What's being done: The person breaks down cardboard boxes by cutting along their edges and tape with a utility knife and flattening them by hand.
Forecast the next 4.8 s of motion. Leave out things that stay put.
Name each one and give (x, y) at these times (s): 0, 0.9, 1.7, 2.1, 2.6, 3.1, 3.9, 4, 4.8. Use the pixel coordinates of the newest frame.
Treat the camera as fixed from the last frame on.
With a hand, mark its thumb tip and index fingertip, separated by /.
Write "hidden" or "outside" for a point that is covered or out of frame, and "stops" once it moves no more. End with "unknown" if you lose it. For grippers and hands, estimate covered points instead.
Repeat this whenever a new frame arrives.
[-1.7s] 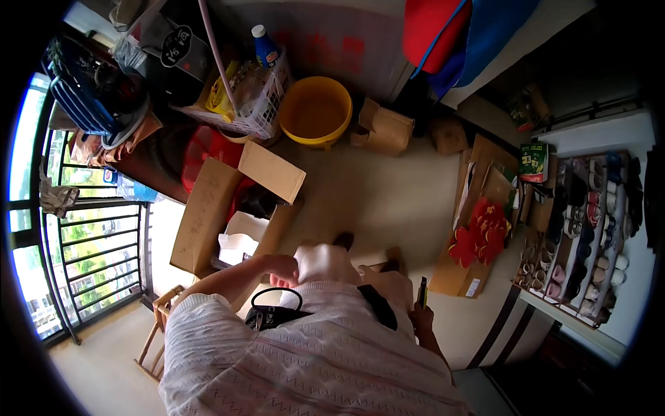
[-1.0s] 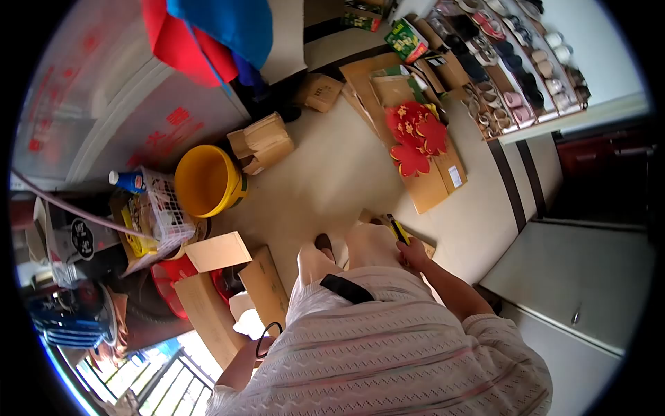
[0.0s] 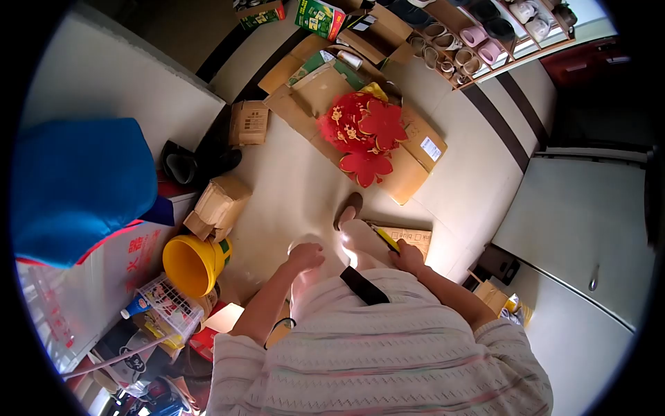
yellow utility knife: (387, 239) (334, 219) (340, 222) (340, 221) (341, 221) (341, 214) (341, 217) (341, 217) (378, 196)
red paper decorations with yellow egg tray: (366, 132) (366, 132) (365, 132) (364, 131) (372, 135) (286, 139) (253, 137) stops
flattened green and brown printed box: (318, 96) (318, 96) (318, 96) (318, 96) (318, 96) (318, 96) (334, 115) (335, 112) (337, 75)
left hand: (320, 259)/(318, 252) (311, 161)/(308, 161) (346, 119)/(331, 107) (346, 120)/(342, 110) (351, 128)/(350, 125) (256, 150)/(254, 143) (319, 141)/(317, 146) (323, 138)/(322, 140) (267, 82)/(278, 82)
right hand: (390, 254)/(399, 248) (341, 235)/(345, 227) (346, 236)/(351, 227) (346, 234)/(351, 225) (347, 235)/(352, 224) (351, 226)/(354, 216) (350, 228)/(353, 219) (350, 229)/(353, 220) (367, 205)/(369, 209)

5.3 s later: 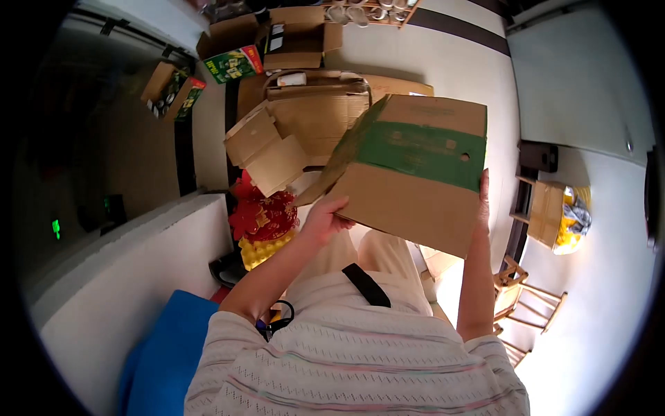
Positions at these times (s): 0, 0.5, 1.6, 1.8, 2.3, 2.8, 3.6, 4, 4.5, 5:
yellow utility knife: hidden hidden (522, 306) (499, 300) (494, 295) (437, 291) (410, 296) (413, 296) (438, 269) (445, 256)
flattened green and brown printed box: (407, 166) (451, 220) (489, 204) (486, 189) (459, 162) (447, 158) (456, 223) (446, 219) stops
left hand: (344, 197)/(352, 194) (383, 223)/(385, 236) (525, 259)/(525, 250) (527, 242)/(525, 232) (504, 203)/(504, 191) (497, 204)/(492, 202) (472, 263)/(481, 259) (406, 271)/(409, 267) (403, 254)/(405, 251) (410, 256)/(413, 252)
right hand: (482, 173)/(459, 165) (491, 247)/(487, 240) (525, 309)/(516, 302) (501, 305)/(490, 298) (498, 301)/(487, 296) (432, 297)/(433, 297) (404, 310)/(415, 302) (408, 309)/(418, 300) (429, 269)/(428, 269) (440, 250)/(439, 251)

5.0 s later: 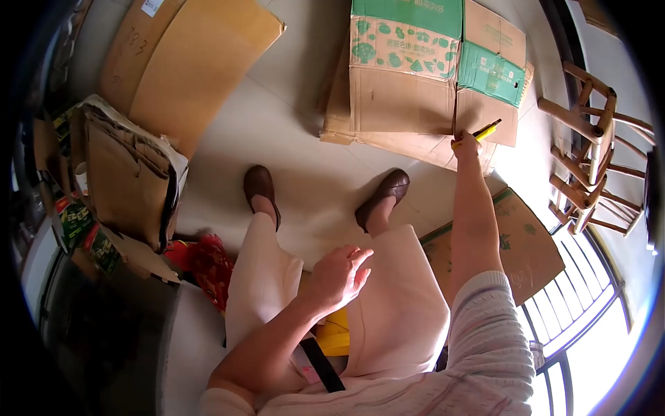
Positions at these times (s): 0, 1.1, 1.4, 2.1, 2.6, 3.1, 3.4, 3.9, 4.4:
yellow utility knife: (479, 134) (346, 206) (317, 193) (314, 184) (353, 146) (275, 84) (208, 83) (208, 74) (210, 52)
flattened green and brown printed box: (431, 64) (428, 79) stops
creased brown box with shipping labels: (127, 179) (127, 179) (127, 179) (68, 195) (153, 121) (215, 71) (223, 80) (249, 104) (285, 141)
left hand: (366, 270)/(369, 252) (300, 239)/(298, 223) (161, 189)/(141, 171) unknown
right hand: (462, 129)/(463, 131) (330, 222)/(334, 217) (308, 217)/(311, 213) (301, 204)/(303, 198) (370, 152)/(347, 163) (271, 116)/(278, 102) (205, 127)/(219, 88) (204, 101)/(221, 90) (200, 107)/(224, 64)

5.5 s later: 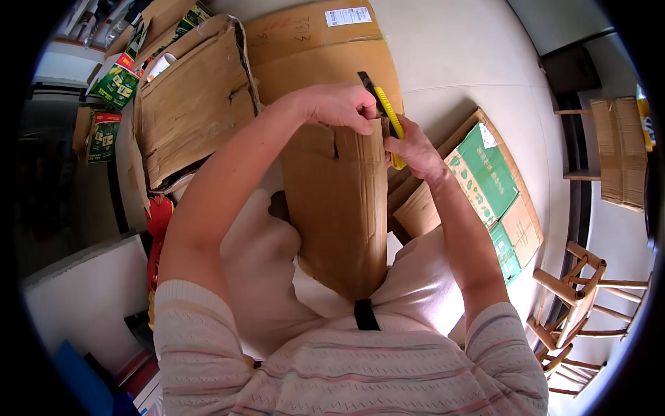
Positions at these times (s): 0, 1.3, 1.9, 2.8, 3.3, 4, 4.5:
yellow utility knife: (386, 114) (366, 149) (404, 113) (406, 116) (403, 95) (395, 134) (455, 118)
creased brown box with shipping labels: (338, 203) (307, 186) (322, 149) (308, 106) (308, 109) (286, 90) (263, 81)
left hand: (367, 133)/(362, 127) (292, 109)/(309, 97) (289, 63)/(302, 41) (184, 77)/(193, 65) (212, 67)/(216, 49) (185, 27)/(190, 33) (259, 23)/(267, 16)
right hand: (382, 143)/(378, 128) (373, 156)/(365, 133) (419, 117)/(403, 105) (407, 123)/(401, 121) (387, 120)/(390, 111) (385, 148)/(385, 137) (436, 135)/(436, 129)

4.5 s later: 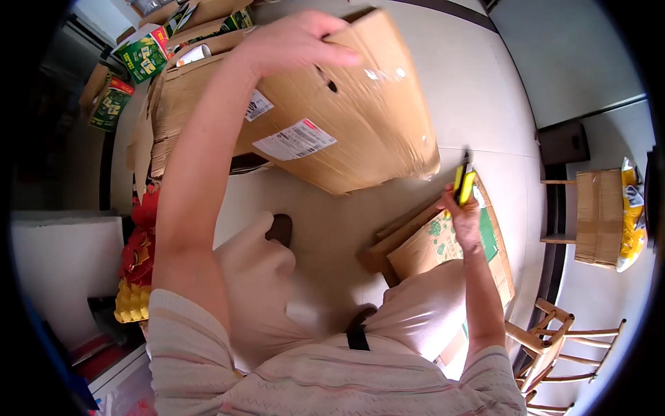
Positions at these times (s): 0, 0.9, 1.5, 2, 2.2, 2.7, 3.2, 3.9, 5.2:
yellow utility knife: (464, 181) (521, 172) (611, 190) (565, 202) (549, 205) (548, 219) (562, 134) (540, 83) (544, 213)
creased brown box with shipping labels: (338, 114) (408, 206) (441, 178) (451, 164) (440, 172) (446, 181) (487, 115) (419, 79) (467, 130)
left hand: (355, 64)/(357, 57) (414, 303)/(431, 280) (421, 303)/(440, 273) (394, 256)/(414, 234) (387, 258)/(408, 234) (395, 261)/(409, 239) (460, 173)/(516, 123) (416, 157)/(398, 138) (413, 204)/(411, 208)
right hand: (446, 192)/(446, 187) (502, 209)/(507, 192) (575, 207)/(581, 188) (532, 208)/(540, 198) (515, 209)/(524, 202) (515, 220)/(523, 214) (531, 140)/(533, 129) (505, 86)/(511, 89) (516, 208)/(524, 196)

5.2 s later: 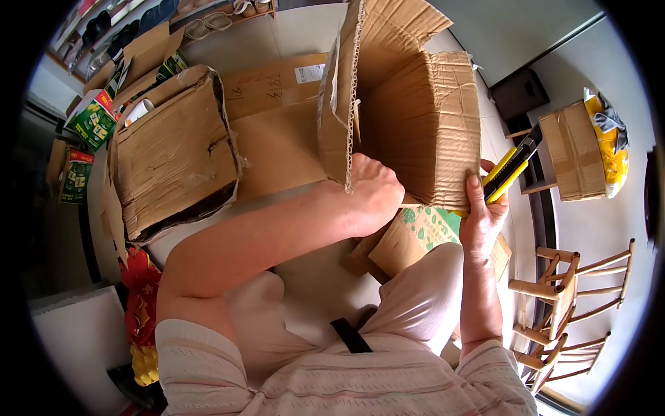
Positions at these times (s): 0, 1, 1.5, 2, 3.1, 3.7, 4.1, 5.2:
yellow utility knife: (506, 172) (495, 192) (348, 249) (472, 84) (427, 102) (454, 178) (512, 216) (481, 160)
creased brown box with shipping labels: (400, 114) (402, 118) (352, 138) (318, 106) (375, 206) (356, 231) (396, 248) (316, 149)
left hand: (365, 205)/(365, 208) (344, 195)/(359, 171) (371, 111)/(351, 66) (369, 171)/(380, 103) (357, 160)/(394, 151) (402, 214)/(398, 194) (371, 176)/(366, 167) (294, 110)/(303, 96)
right hand: (473, 176)/(480, 162) (451, 210)/(470, 186) (329, 267)/(332, 242) (441, 105)/(450, 88) (435, 150)/(434, 133) (436, 216)/(436, 195) (480, 248)/(484, 226) (467, 174)/(472, 159)

